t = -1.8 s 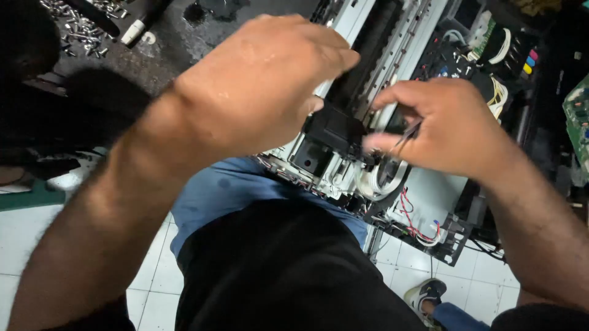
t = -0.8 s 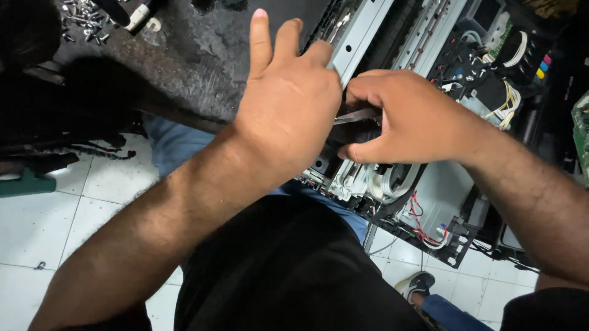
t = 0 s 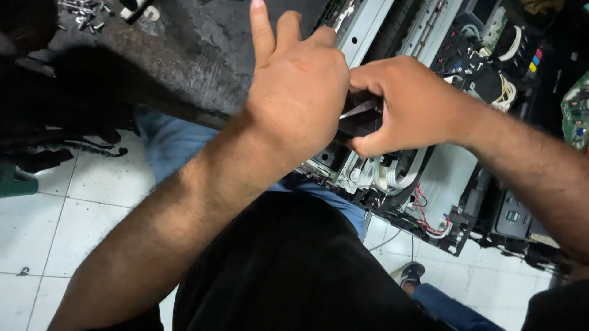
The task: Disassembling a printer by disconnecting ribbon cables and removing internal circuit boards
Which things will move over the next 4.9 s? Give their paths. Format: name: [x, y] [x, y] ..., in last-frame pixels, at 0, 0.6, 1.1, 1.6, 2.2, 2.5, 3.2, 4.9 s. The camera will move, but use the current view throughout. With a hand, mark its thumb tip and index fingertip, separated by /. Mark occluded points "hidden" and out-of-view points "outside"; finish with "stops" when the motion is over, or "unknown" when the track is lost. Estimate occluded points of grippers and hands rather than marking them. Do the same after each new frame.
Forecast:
metal tweezers: [363, 109] [364, 109] [368, 107] [369, 122] [447, 184] [450, 172] stops
black plastic carriage cover: [357, 121] [360, 125] [363, 124] [362, 120] [381, 133] [378, 119] [353, 118] outside
left hand: [313, 98]/[323, 93] [309, 105]/[325, 97] [320, 91]/[332, 91] [321, 80]/[331, 76] [342, 161]/[391, 98] [357, 136]/[390, 69] [328, 113]/[334, 86] unknown
right hand: [354, 144]/[359, 117] [360, 146]/[349, 120] [361, 146]/[369, 121] [352, 172]/[364, 103] [471, 189]/[459, 184] [473, 197]/[466, 177] [332, 147]/[364, 110] [582, 163]/outside

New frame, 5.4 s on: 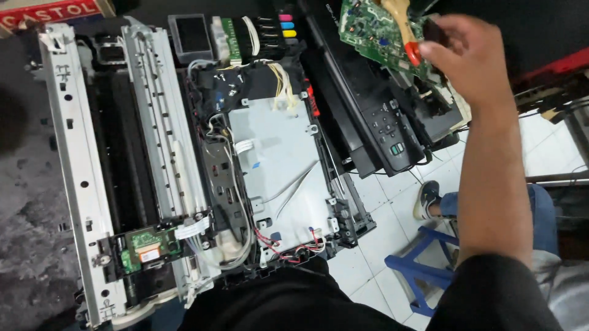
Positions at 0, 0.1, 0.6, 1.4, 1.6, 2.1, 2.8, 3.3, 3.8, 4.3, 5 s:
metal tweezers: [296, 182] [296, 182] [296, 182] [296, 182] [296, 182] [298, 194] [249, 210] [247, 209] [248, 213] [246, 212] [252, 203]
black plastic carriage cover: [436, 39] [419, 24] [396, 26] [388, 52] [388, 52] [388, 52] [388, 52] hidden hidden hidden hidden
right hand: [423, 45]/[426, 24] [402, 38]/[414, 17] [380, 35]/[401, 18] [387, 159]/[383, 151] [337, 194]/[332, 183] [306, 199]/[297, 192] [279, 200]/[268, 202] [271, 199]/[264, 201] [274, 202]/[262, 203] [274, 196]/[262, 202] [261, 188]/[258, 193]

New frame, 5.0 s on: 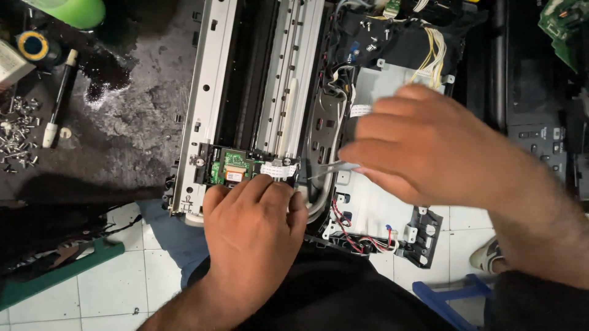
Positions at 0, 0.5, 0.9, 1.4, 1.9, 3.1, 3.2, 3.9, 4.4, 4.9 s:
metal tweezers: [336, 167] [334, 154] [317, 155] [301, 158] hidden [290, 171] [291, 171] [342, 127] [342, 163] [329, 210]
left hand: [295, 190]/[284, 208] [305, 198]/[292, 202] [294, 194]/[285, 215] [293, 192]/[289, 212] [293, 193]/[282, 216] [288, 189]/[286, 216] [291, 190]/[286, 217] [243, 193]/[237, 154] [260, 163]/[263, 169] [274, 148]/[295, 169]
right hand: [355, 157]/[352, 160] [369, 136]/[347, 145] [318, 135]/[321, 159] [304, 129]/[319, 156] [284, 136]/[317, 164] [288, 164]/[329, 166] [283, 168]/[326, 168] [342, 139]/[348, 135] [336, 172]/[330, 164] [307, 216]/[319, 194]

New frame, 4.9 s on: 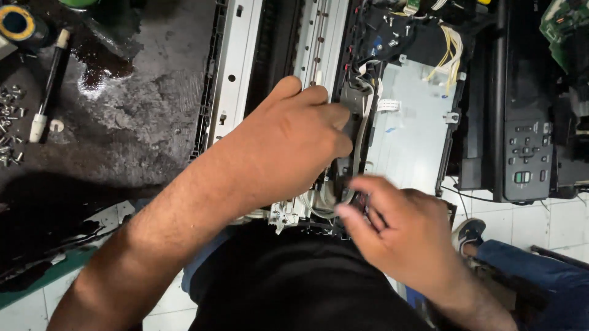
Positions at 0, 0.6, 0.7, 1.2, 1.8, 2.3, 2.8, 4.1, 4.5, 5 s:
metal tweezers: [361, 202] [349, 197] [351, 193] [347, 186] [345, 191] [345, 190] [347, 198] [347, 200] [373, 192] [353, 178]
left hand: [306, 142]/[327, 162] [311, 138]/[315, 167] [301, 136]/[315, 165] [306, 147]/[314, 170] [309, 147]/[316, 161] [313, 138]/[319, 161] [306, 121]/[315, 149] [308, 141]/[306, 164] [307, 136]/[323, 162] [314, 154]/[318, 129]
right hand: [339, 209]/[350, 187] [320, 202]/[351, 204] [323, 196]/[363, 211] [341, 186]/[340, 192] [338, 188]/[342, 198] [343, 185]/[360, 208] [336, 188]/[333, 187] [340, 186]/[341, 189] [358, 179]/[355, 171] [339, 168]/[353, 170]

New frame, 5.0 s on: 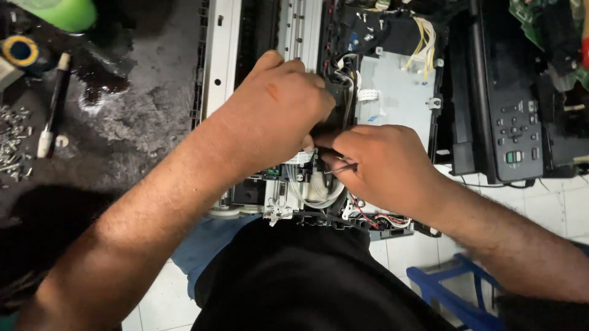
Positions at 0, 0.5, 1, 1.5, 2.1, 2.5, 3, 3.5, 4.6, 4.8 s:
metal tweezers: [342, 168] [336, 169] [344, 166] [335, 160] [324, 152] [318, 155] hidden hidden hidden hidden
left hand: [303, 148]/[304, 124] [334, 193]/[300, 199] [304, 183]/[304, 201] [306, 179]/[300, 194] [313, 187]/[312, 198] [312, 185]/[311, 198] [311, 187]/[312, 200] [314, 184]/[313, 198] [313, 173]/[309, 201] [320, 174]/[309, 198]
right hand: [328, 160]/[342, 161] [348, 152]/[342, 164] [326, 149]/[338, 156] [359, 130]/[346, 152] [330, 131]/[331, 147] [335, 122]/[348, 149] [328, 133]/[355, 158] [318, 158]/[328, 155] [313, 140]/[340, 149] [315, 134]/[340, 146]

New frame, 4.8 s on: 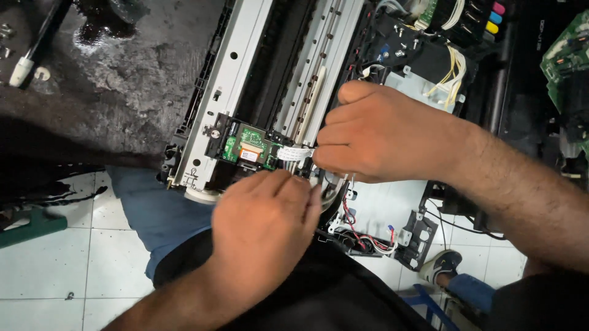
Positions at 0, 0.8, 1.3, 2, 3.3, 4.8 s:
left hand: [317, 181]/[300, 203] [281, 163]/[286, 172] [279, 159]/[284, 176] [271, 164]/[282, 177] [226, 151]/[219, 146] [206, 129]/[217, 156]
right hand: [323, 138]/[346, 157] [317, 148]/[343, 167] [312, 154]/[352, 173] [335, 162]/[336, 172] [283, 148]/[273, 152] [283, 151]/[271, 155]

